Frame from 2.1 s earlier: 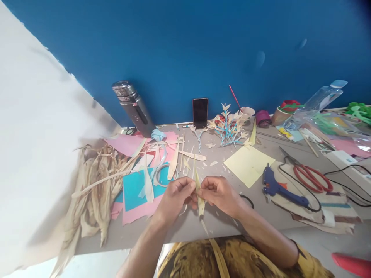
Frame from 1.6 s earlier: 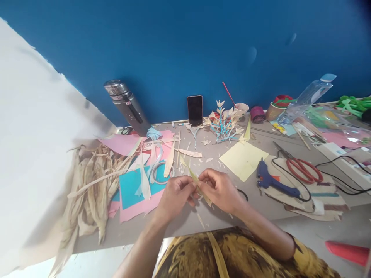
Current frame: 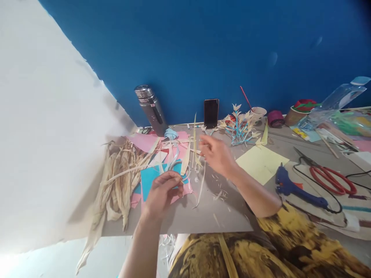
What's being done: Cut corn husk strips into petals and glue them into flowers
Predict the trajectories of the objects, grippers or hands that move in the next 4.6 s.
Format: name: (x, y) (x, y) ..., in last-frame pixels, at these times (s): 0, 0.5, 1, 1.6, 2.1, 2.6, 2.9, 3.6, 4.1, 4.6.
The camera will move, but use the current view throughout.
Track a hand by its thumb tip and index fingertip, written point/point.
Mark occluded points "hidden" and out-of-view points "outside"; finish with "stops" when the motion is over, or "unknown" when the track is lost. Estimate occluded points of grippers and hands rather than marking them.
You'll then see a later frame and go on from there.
wide pale yellow corn husk piece: (194, 143) (194, 159) stops
thin corn husk strip: (184, 180) (202, 191) (213, 197) (224, 199) (240, 202) (229, 195) (226, 194) (230, 187) (233, 188) (233, 188)
left hand: (180, 178)/(178, 181) (201, 180)/(204, 176) (216, 187)/(208, 193) (222, 177)/(208, 186) (215, 170)/(200, 180) (196, 169)/(195, 169) (218, 183)/(224, 180) (232, 190)/(228, 194) (234, 190)/(229, 198) (233, 186)/(229, 187)
right hand: (204, 145)/(203, 149) (201, 186)/(206, 193) (212, 199)/(216, 203) (225, 196)/(227, 201) (243, 194)/(244, 203) (231, 188)/(231, 194) (231, 187)/(230, 193) (232, 187)/(230, 191) (236, 187)/(233, 193) (237, 187)/(231, 191)

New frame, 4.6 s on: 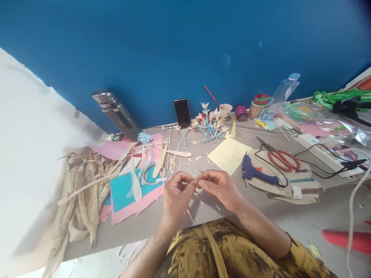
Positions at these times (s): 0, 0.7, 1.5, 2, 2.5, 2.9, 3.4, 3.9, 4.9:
thin corn husk strip: (197, 182) (197, 185) (196, 187) (199, 185) (201, 183) (202, 184) (201, 186) (204, 183) (202, 188)
left hand: (196, 181)/(193, 183) (195, 186)/(195, 191) (196, 188)/(193, 194) (199, 188)/(197, 193) (202, 185)/(200, 192) (204, 186)/(203, 190) (202, 187)/(201, 194) (201, 189)/(200, 193) (205, 188)/(209, 195)
right hand: (198, 181)/(197, 186) (197, 184)/(199, 189) (196, 184)/(195, 188) (201, 182)/(202, 190) (203, 186)/(200, 185) (207, 184)/(200, 183) (205, 187)/(204, 189) (206, 182)/(207, 183) (204, 188)/(199, 182)

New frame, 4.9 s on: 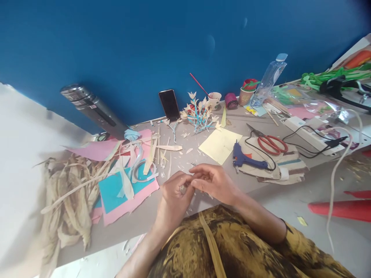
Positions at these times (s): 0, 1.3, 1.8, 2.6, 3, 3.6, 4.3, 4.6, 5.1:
thin corn husk strip: (191, 181) (201, 179) (196, 182) (195, 183) (194, 184) (199, 190) (198, 182) (197, 184) (199, 190)
left hand: (194, 181)/(198, 187) (196, 182)/(198, 188) (199, 187)/(199, 180) (192, 183)/(192, 166) (193, 182)/(189, 167) (194, 189)/(192, 175) (200, 185)/(199, 190) (199, 186)/(196, 192) (198, 194)/(199, 198)
right hand: (193, 181)/(188, 175) (203, 179)/(202, 180) (198, 182)/(199, 186) (199, 191)/(193, 182) (194, 188)/(195, 189) (203, 190)/(203, 192) (200, 181)/(198, 183) (200, 184)/(196, 186) (201, 189)/(199, 190)

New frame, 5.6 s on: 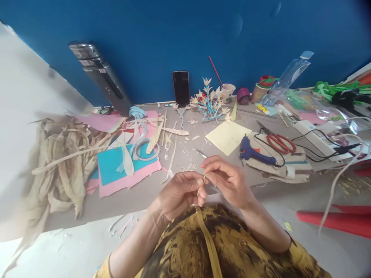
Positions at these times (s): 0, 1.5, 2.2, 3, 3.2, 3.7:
thin corn husk strip: (203, 181) (204, 170) (204, 173) (219, 156) (218, 156) (212, 165)
small white tape piece: hidden hidden hidden (190, 171) (175, 194) (175, 194)
left hand: (205, 180)/(205, 184) (205, 171)/(201, 177) (206, 175)/(202, 180) (194, 160)/(193, 168) (185, 155)/(188, 160) (203, 176)/(204, 179)
right hand: (209, 174)/(205, 176) (207, 171)/(204, 169) (208, 172)/(205, 174) (221, 154)/(220, 156) (222, 153)/(220, 153) (215, 165)/(213, 166)

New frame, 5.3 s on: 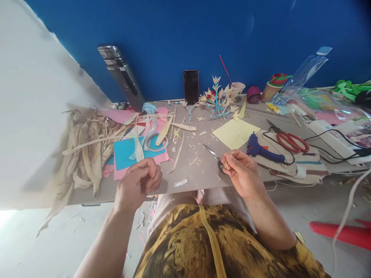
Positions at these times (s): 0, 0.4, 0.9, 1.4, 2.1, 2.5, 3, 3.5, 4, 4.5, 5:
thin corn husk strip: (224, 158) (219, 158) (225, 158) (221, 155) (204, 171) (204, 131) (196, 128) (194, 124) (201, 130) (203, 133) (204, 140)
blue hot glue gun: (260, 151) (260, 151) (260, 151) (260, 151) (260, 151) (260, 151) (260, 151) (260, 151) (256, 147) (263, 144) (239, 157)
left hand: (154, 170)/(152, 179) (157, 175)/(158, 179) (201, 165)/(204, 170) unknown
right hand: (227, 157)/(227, 160) (222, 157)/(223, 161) (229, 159)/(227, 162) (225, 154)/(223, 157) (203, 163)/(202, 170) (206, 130)/(206, 135) (196, 127)/(194, 130) (227, 132)/(225, 134) (261, 153)/(259, 146) (268, 151)/(266, 142) (244, 164)/(238, 159)

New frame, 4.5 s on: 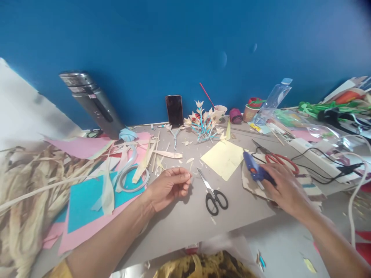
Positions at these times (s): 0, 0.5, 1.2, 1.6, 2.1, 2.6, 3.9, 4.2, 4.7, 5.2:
thin corn husk strip: (191, 166) (192, 174) (201, 184) (201, 184) (201, 183) (201, 183) (196, 171) (196, 172) (198, 179) (203, 182)
blue hot glue gun: (257, 171) (233, 196) (225, 204) (225, 205) (225, 202) (226, 203) (249, 178) (261, 204) stops
left hand: (193, 176)/(189, 177) (194, 177)/(190, 180) (201, 184)/(199, 186) (201, 184)/(198, 186) (201, 185)/(199, 187) (202, 185)/(199, 187) (199, 178)/(194, 181) (198, 180)/(193, 182) (198, 188)/(195, 190) (196, 180)/(199, 186)
right hand: (263, 178)/(259, 167) (242, 206)/(235, 199) (240, 214)/(229, 205) (240, 216)/(229, 205) (240, 213)/(231, 207) (241, 214)/(232, 208) (253, 184)/(253, 175) (255, 178)/(251, 174) (205, 173)/(201, 174) (203, 174)/(201, 176)

